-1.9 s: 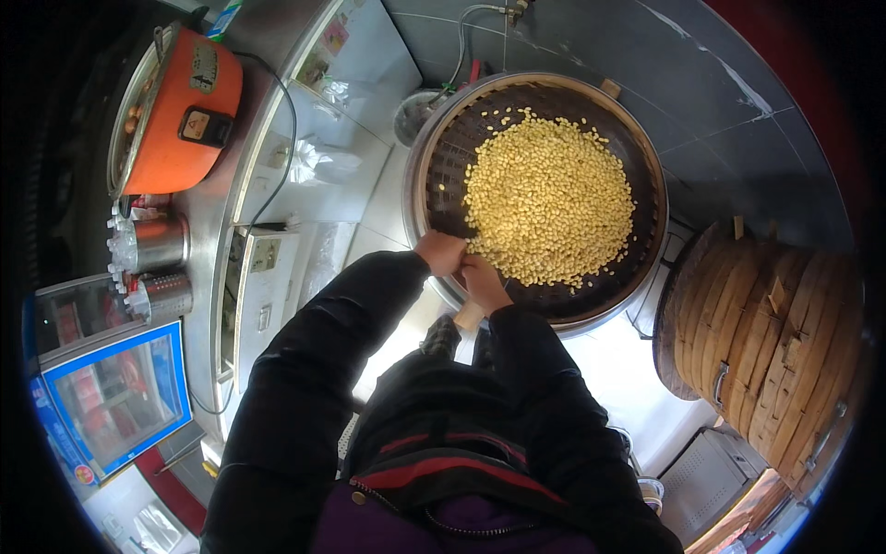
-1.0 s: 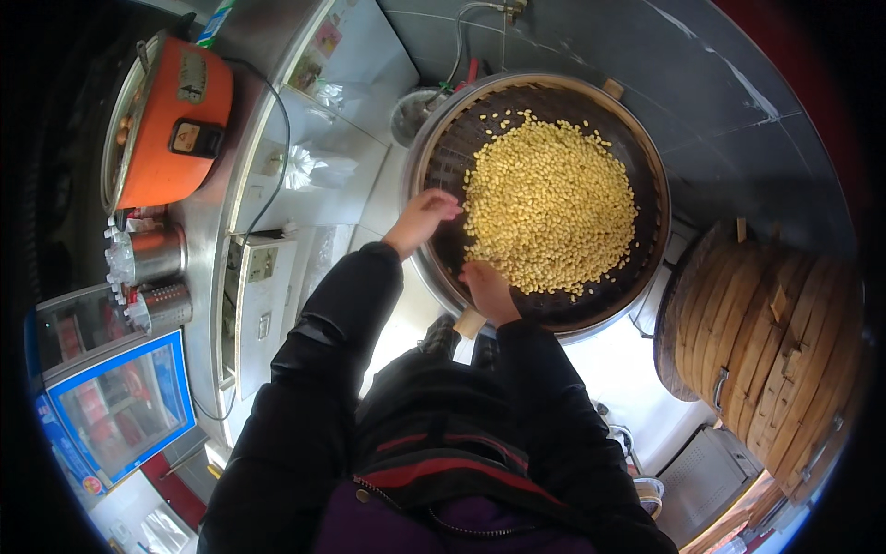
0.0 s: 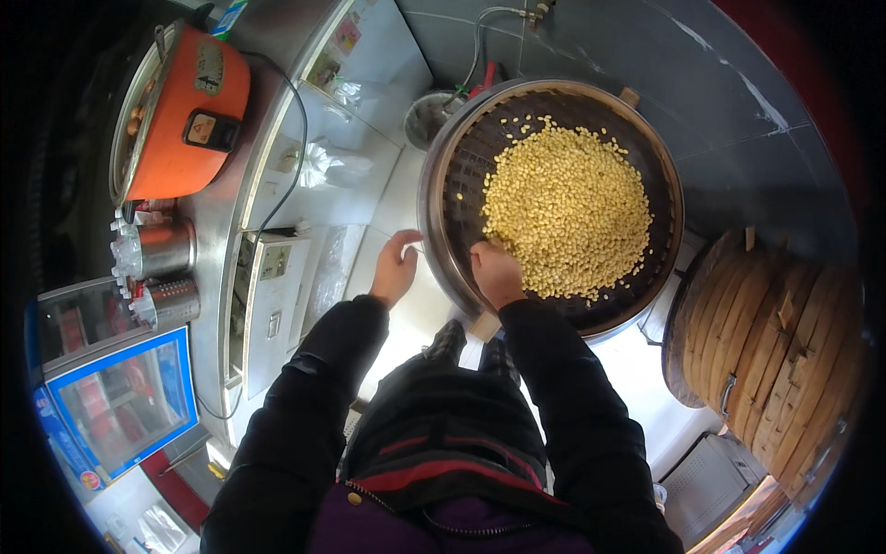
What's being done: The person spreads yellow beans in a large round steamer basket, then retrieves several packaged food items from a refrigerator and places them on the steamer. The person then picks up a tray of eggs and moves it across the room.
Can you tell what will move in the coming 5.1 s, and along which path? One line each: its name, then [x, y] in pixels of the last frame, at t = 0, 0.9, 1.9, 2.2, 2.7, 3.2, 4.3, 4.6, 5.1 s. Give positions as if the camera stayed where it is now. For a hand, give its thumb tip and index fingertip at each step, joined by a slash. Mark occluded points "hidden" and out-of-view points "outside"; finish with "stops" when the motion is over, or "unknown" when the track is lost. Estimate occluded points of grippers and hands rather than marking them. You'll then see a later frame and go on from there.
left hand: [410, 250]/[419, 237] [511, 151]/[492, 127] [535, 146]/[531, 126] [547, 179]/[540, 146] [557, 192]/[563, 159] [561, 226]/[574, 194] [542, 211]/[541, 172] [500, 168]/[482, 143] [557, 136]/[549, 109]
right hand: [475, 253]/[476, 252] [647, 201]/[656, 191] [614, 156]/[621, 141] [564, 176]/[567, 149] [576, 177]/[579, 154] [581, 218]/[601, 191] [625, 236]/[649, 231] [630, 213]/[650, 201] [644, 214]/[658, 196]

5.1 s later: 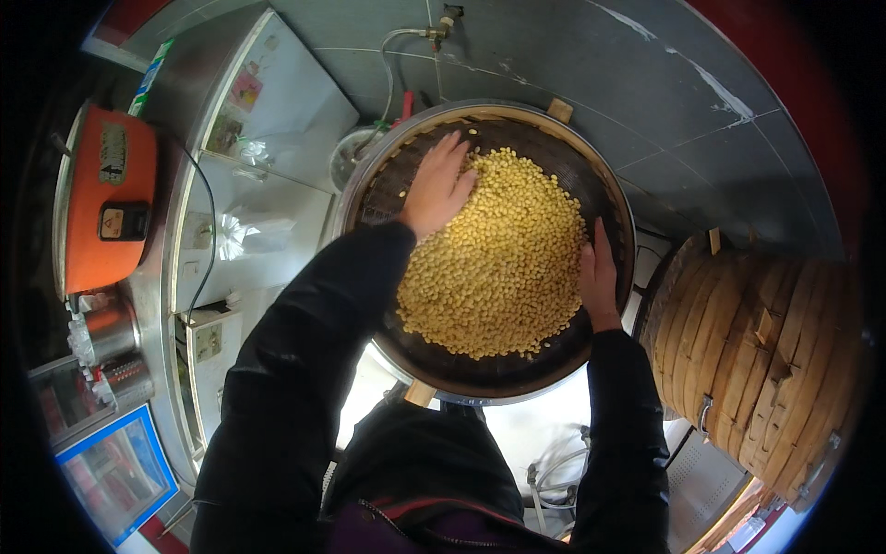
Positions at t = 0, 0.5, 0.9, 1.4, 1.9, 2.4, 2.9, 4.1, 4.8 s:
left hand: [472, 173]/[462, 142] [448, 228]/[446, 203] [414, 345]/[413, 346] [417, 355]/[408, 355] [375, 350]/[378, 347] [386, 238]/[385, 221] [426, 219]/[419, 196] [435, 304]/[441, 273] [479, 499]/[498, 484]
right hand: [586, 248]/[601, 222] [580, 314]/[577, 306] [524, 348]/[528, 347] [452, 358]/[450, 354] [411, 316]/[404, 302] [466, 325]/[448, 337] [497, 425]/[481, 423] [457, 491]/[453, 485] [447, 529]/[440, 524]

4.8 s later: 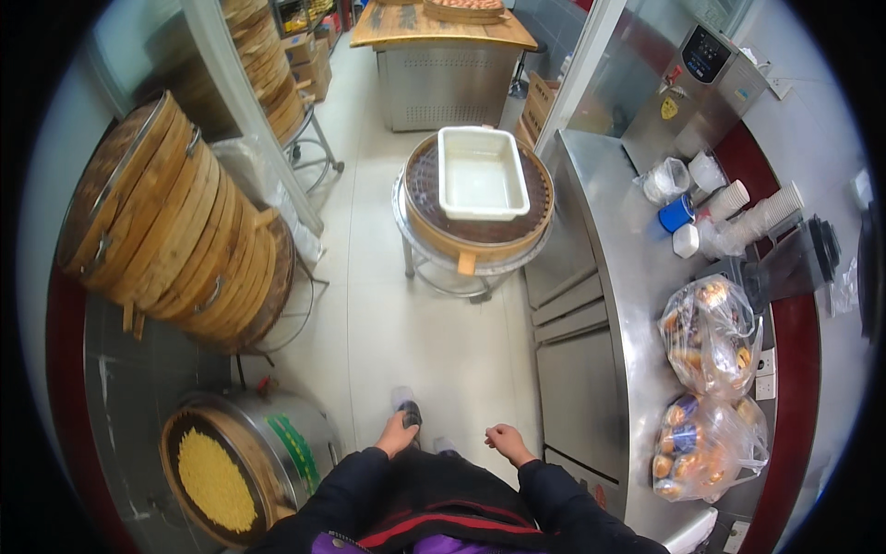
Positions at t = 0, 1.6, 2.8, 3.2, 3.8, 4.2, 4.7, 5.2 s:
wheeled stand with bamboo steamer tray: [475, 205] [457, 178] [552, 202] [552, 202] [552, 202] [552, 202] hidden hidden
right-hinged steel refrigerator door: [574, 402] [574, 402] [523, 433] [499, 471] [539, 462] stops
left-hinged steel refrigerator door: [561, 270] [561, 270] [563, 242] [537, 242] [512, 221] stops
left hand: [415, 425]/[400, 407] [378, 216]/[378, 226] [588, 285]/[590, 280] [533, 263]/[526, 263] [453, 283]/[446, 287] [567, 292]/[571, 290] [592, 283]/[602, 272] [552, 281]/[561, 265]
right hand: [487, 430]/[487, 437] [441, 243]/[424, 256] [448, 425]/[449, 418] [404, 481]/[407, 474] [494, 398]/[492, 396] [569, 333]/[579, 338] [561, 347]/[566, 345] [569, 414]/[574, 416]

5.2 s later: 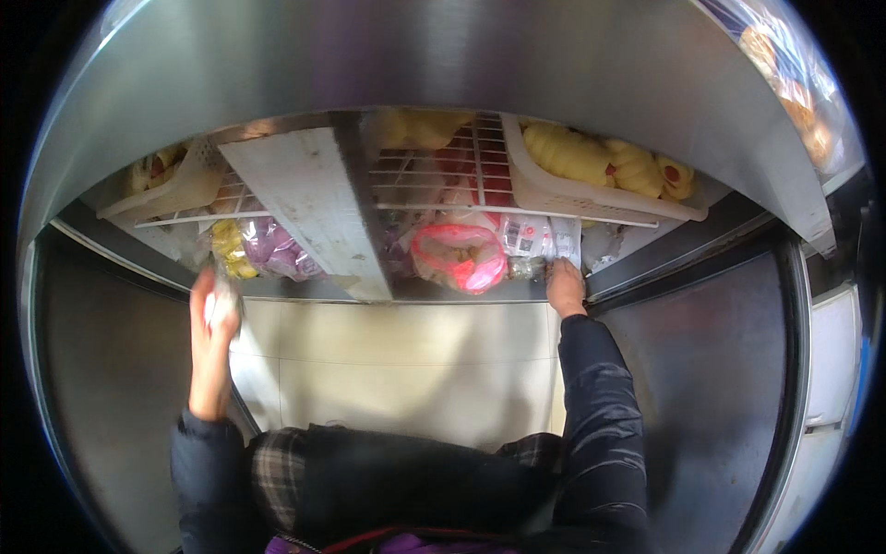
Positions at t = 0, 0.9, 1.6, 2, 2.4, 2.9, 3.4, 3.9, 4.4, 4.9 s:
red and white wrapped food packet: [221, 302] [345, 412] [393, 402] outside hidden hidden hidden hidden hidden hidden
greenish plastic-wrapped food packet: [525, 267] [525, 267] [539, 289] [607, 530] hidden hidden hidden hidden hidden hidden
greenish plastic-wrapped food packet: hidden [536, 288] [535, 322] outside hidden hidden hidden hidden hidden hidden
left hand: [231, 312]/[209, 271] [328, 412]/[342, 385] [373, 394]/[396, 379] [455, 532]/[503, 510] unknown
right hand: [551, 270]/[556, 262] [533, 265]/[533, 271] [546, 295]/[547, 291] [618, 520]/[597, 503] unknown

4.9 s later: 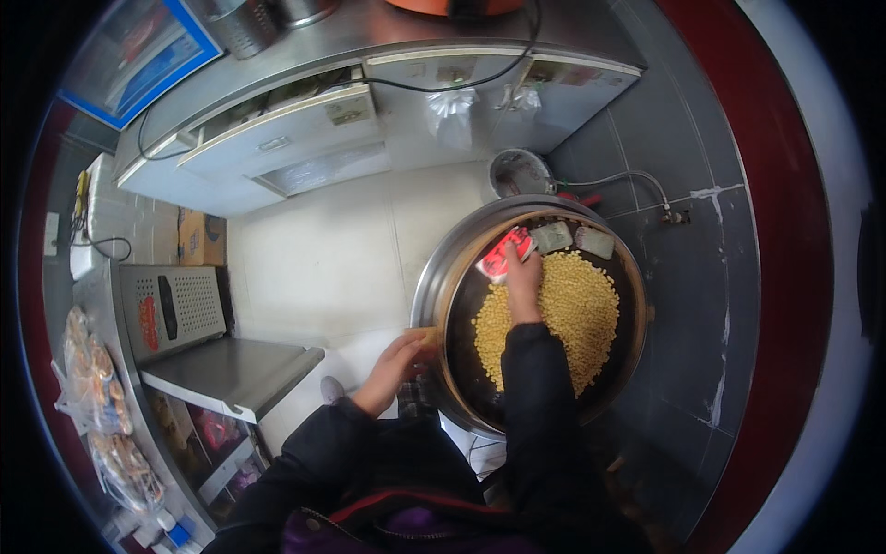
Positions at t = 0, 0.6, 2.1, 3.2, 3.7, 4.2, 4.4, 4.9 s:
red checkered plastic food bag: [215, 428] [215, 428] [219, 421] [240, 507] [282, 523] [286, 523] [286, 524] [262, 523]
clear and blue bag of buns: hidden hidden hidden [218, 510] [212, 494] [209, 480] [223, 483] [262, 528]
left hand: [416, 341]/[424, 335] [306, 443]/[315, 437] [238, 452]/[236, 449] [256, 484]/[250, 490] [294, 506]/[294, 507] [295, 507]/[296, 507] [297, 507]/[297, 506] [294, 520]/[295, 519]
right hand: [509, 244]/[512, 244] [450, 258]/[456, 263] [227, 412]/[231, 406] [245, 489]/[244, 493] [209, 505]/[204, 501] [205, 494]/[202, 490] [207, 496]/[209, 497] outside

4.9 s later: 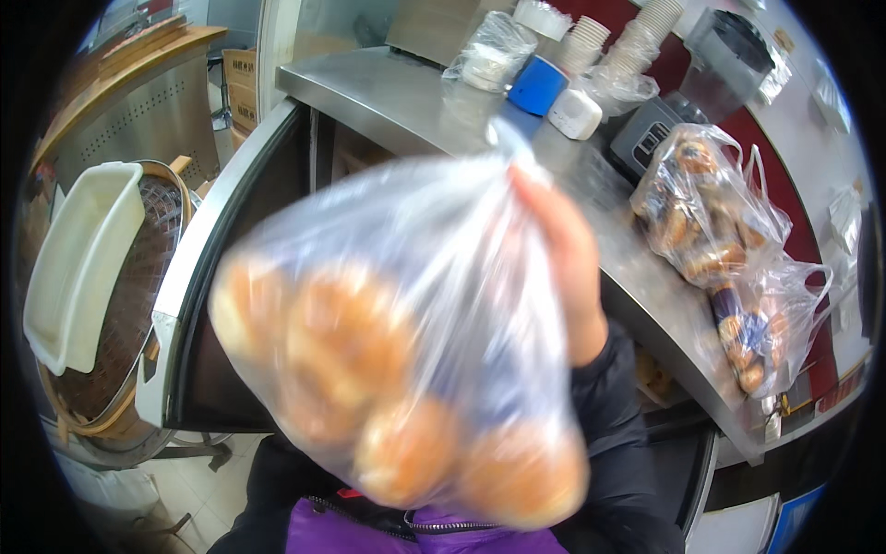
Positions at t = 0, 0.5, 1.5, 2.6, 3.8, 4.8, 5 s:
red checkered plastic food bag: [374, 277] [436, 237] [481, 255] hidden [559, 248] stops
clear and blue bag of buns: [401, 346] [597, 138] [597, 138] [597, 138] hidden hidden hidden
white printed plastic food package: [561, 383] [561, 383] [561, 383] [561, 383] [561, 383] [527, 433] [503, 420]
white plastic basket of sausage rolls: [624, 351] [624, 351] hidden [617, 359] [604, 330] stops
left hand: [317, 348]/[315, 351] [420, 247]/[417, 243] [474, 242]/[478, 234] [497, 351]/[501, 350] [513, 359]/[520, 347] [529, 417]/[511, 431] [495, 426]/[482, 437]
right hand: [526, 183]/[507, 195] [639, 264]/[656, 244] [638, 290]/[648, 285] [639, 374]/[627, 366] [552, 399]/[561, 400] [514, 439]/[515, 438] [485, 445]/[485, 446]

